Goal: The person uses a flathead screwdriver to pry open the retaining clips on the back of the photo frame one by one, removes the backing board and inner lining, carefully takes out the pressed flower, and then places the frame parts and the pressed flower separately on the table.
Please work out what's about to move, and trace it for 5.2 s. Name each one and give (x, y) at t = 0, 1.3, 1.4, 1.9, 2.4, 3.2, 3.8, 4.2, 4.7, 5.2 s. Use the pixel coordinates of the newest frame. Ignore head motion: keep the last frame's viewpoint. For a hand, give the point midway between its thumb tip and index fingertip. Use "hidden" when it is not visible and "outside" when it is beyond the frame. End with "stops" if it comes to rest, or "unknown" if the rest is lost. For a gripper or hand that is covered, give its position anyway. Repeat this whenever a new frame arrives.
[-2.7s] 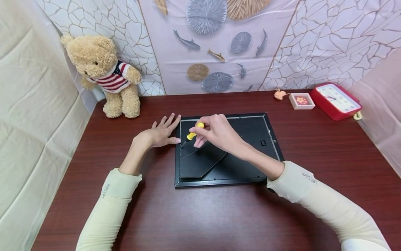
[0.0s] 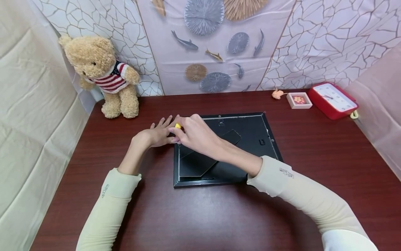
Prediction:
yellow-handled screwdriver: (178, 128) (312, 134) (321, 134) (324, 137) stops
black photo frame: (226, 149) (226, 149) (226, 149) (226, 149) (226, 149) (227, 149) (221, 149) (220, 151) (222, 154) (217, 149)
left hand: (183, 127) (185, 128) (185, 128) (185, 127) (184, 128) (203, 119) (187, 135) (181, 145) (186, 158) (185, 150)

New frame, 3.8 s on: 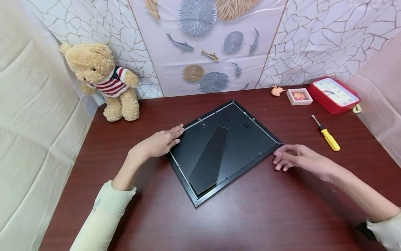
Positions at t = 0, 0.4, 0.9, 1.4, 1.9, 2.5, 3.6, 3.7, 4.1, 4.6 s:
left hand: (187, 135) (181, 145) (186, 158) (185, 150) (191, 155) (187, 155) (184, 142) (184, 142) (184, 138) (187, 136)
right hand: (278, 156) (270, 145) (260, 133) (252, 124) (248, 116) (229, 126) (218, 134) (217, 133) stops

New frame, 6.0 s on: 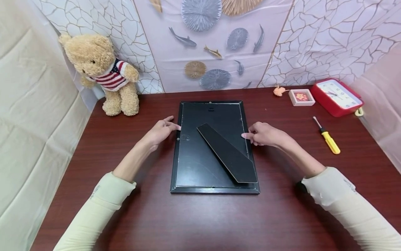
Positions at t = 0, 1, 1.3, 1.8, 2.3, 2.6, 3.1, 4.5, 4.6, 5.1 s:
black backing board with stand: (213, 144) (212, 144) (212, 144) (212, 144) (210, 139) (209, 140) (205, 143) (209, 133) (212, 132) (233, 134)
left hand: (184, 128) (185, 130) (184, 131) (182, 131) (186, 124) (183, 126) (180, 131) (180, 117) (182, 118) (203, 121)
right hand: (250, 140) (250, 140) (250, 140) (249, 140) (248, 141) (248, 141) (249, 139) (245, 130) (247, 129) (270, 125)

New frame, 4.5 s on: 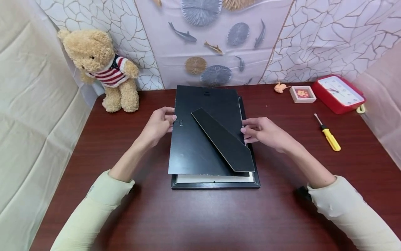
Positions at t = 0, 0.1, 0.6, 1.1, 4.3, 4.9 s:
black backing board with stand: (209, 130) (212, 129) (234, 131) (267, 134) (304, 149) (304, 149)
left hand: (180, 114) (182, 115) (203, 117) (235, 121) (258, 115) (190, 110)
right hand: (245, 127) (248, 126) (271, 122) (307, 127) (327, 130) (243, 134)

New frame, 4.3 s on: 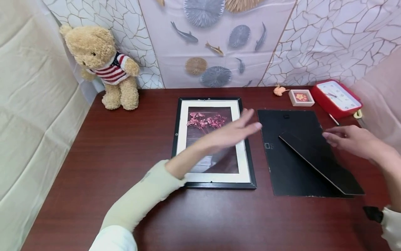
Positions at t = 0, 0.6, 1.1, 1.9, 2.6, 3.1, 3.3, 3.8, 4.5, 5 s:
pink pressed flower sprig: (218, 122) (218, 122) (218, 122) (217, 127) (216, 128) (222, 123) (228, 118) (251, 104) (267, 94) (266, 94)
left hand: (258, 117) (190, 110) (186, 126) stops
right hand: (324, 134) (242, 135) (236, 146) (237, 144) (239, 143) (243, 143) (249, 140) (268, 125) (278, 109) (278, 108)

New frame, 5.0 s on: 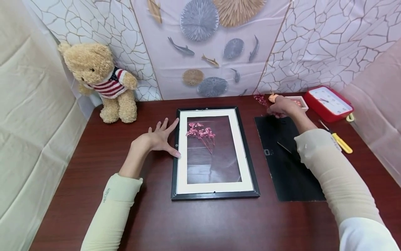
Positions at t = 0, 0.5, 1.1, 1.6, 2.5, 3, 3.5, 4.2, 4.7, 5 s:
pink pressed flower sprig: (207, 134) (207, 134) (207, 134) (207, 134) (210, 135) (217, 129) (237, 114) (258, 104) stops

